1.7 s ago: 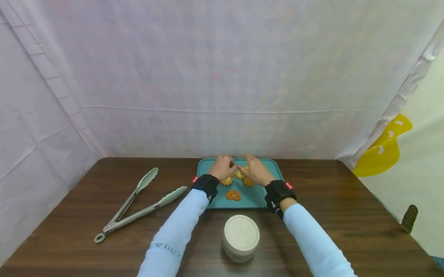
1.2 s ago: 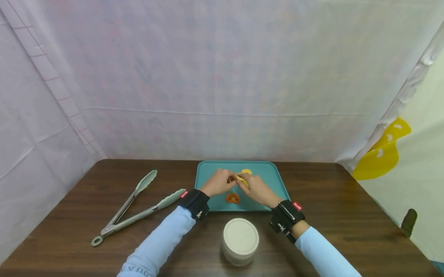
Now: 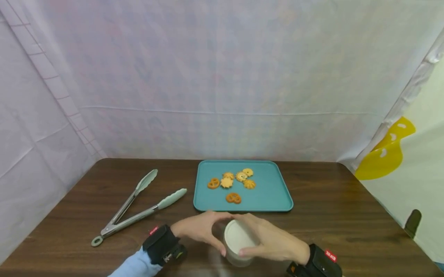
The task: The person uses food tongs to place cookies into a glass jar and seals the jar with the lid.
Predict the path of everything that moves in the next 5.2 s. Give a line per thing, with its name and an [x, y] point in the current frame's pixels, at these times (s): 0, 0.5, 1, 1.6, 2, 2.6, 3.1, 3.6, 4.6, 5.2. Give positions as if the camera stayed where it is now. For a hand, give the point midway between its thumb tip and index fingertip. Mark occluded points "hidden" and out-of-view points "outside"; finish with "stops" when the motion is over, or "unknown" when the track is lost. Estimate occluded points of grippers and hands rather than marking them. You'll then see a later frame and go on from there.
clear glass jar: [239, 258] [236, 257] [236, 240] [237, 237] [233, 233] stops
white round lid: [241, 237] [240, 236] [239, 221] [239, 219] stops
left hand: [232, 233] [237, 236] [236, 225] [237, 222] stops
right hand: [232, 231] [230, 237] [231, 222] [231, 218] [229, 214] [231, 215] stops

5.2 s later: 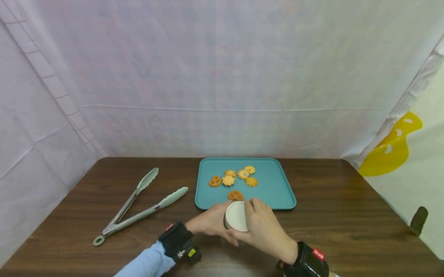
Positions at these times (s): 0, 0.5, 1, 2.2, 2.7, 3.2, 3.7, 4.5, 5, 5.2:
clear glass jar: [234, 232] [236, 234] [234, 231] [236, 233] [236, 233] [235, 234] [236, 233] [241, 226] stops
white round lid: [239, 216] [240, 216] [238, 216] [241, 217] [240, 217] [240, 216] [241, 216] [266, 214] [277, 229] [277, 233]
right hand: [234, 217] [233, 218] [232, 213] [233, 215] [232, 215] [233, 213] [233, 214] [257, 212] [268, 228] [268, 231]

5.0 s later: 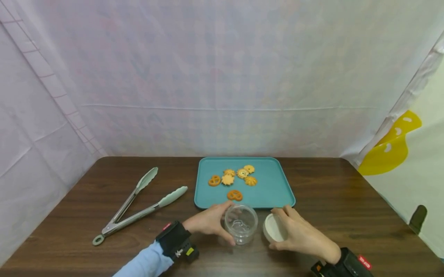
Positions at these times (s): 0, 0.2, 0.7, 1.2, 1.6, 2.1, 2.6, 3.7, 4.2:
white round lid: [275, 229] [276, 232] [278, 227] [286, 225] stops
left hand: [236, 224] [236, 224] [237, 224] [237, 224] [239, 226] [236, 225] [183, 194] [144, 205] [143, 196]
right hand: [267, 227] [267, 230] [269, 228] [264, 220] [246, 216] [241, 221] [241, 224] [241, 225] unknown

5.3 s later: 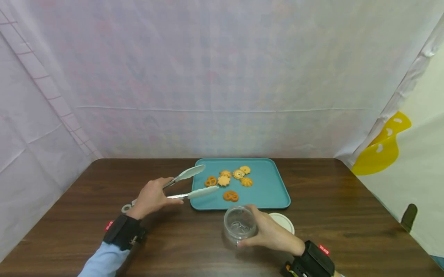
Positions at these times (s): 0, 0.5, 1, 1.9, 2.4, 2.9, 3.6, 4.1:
metal tongs with pale green tips: [171, 192] [176, 190] [180, 188] [179, 190] [176, 188] [177, 186] [186, 202] [192, 211]
pretzel-shaped cookie: [211, 181] [211, 181] [213, 181] [213, 180] [213, 177] [219, 177] [235, 200] [241, 215]
left hand: [177, 190] [180, 189] [183, 189] [183, 191] [180, 189] [180, 190] [189, 204] [193, 213]

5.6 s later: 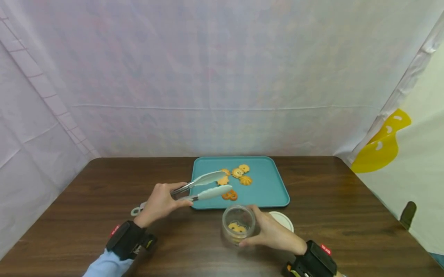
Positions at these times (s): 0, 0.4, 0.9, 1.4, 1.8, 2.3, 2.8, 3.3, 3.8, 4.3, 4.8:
metal tongs with pale green tips: [186, 193] [188, 188] [189, 188] [189, 189] [190, 189] [188, 190] [183, 189] [180, 191] [183, 194] [184, 199] [190, 206]
pale flower-shaped cookie: [223, 180] [223, 180] [223, 180] [223, 180] [220, 177] [219, 177] [217, 178] [220, 182] [225, 188] [230, 197] [236, 206]
left hand: [190, 194] [192, 188] [193, 187] [194, 188] [194, 188] [193, 189] [187, 190] [184, 192] [185, 195] [186, 201] [191, 206]

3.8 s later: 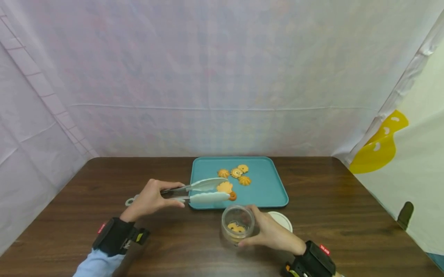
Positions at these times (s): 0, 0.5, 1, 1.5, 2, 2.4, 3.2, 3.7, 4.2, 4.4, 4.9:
metal tongs with pale green tips: [182, 194] [184, 199] [189, 206] [193, 210] [193, 210] [193, 210] [191, 199] [191, 195] [193, 196] stops
pale flower-shaped cookie: [225, 188] [229, 197] [235, 206] [238, 212] [238, 213] [238, 213] [235, 227] [235, 227] [236, 227] [236, 227] hidden
left hand: [184, 195] [185, 201] [190, 206] [194, 211] [194, 211] [194, 211] [191, 200] [193, 195] [198, 196] stops

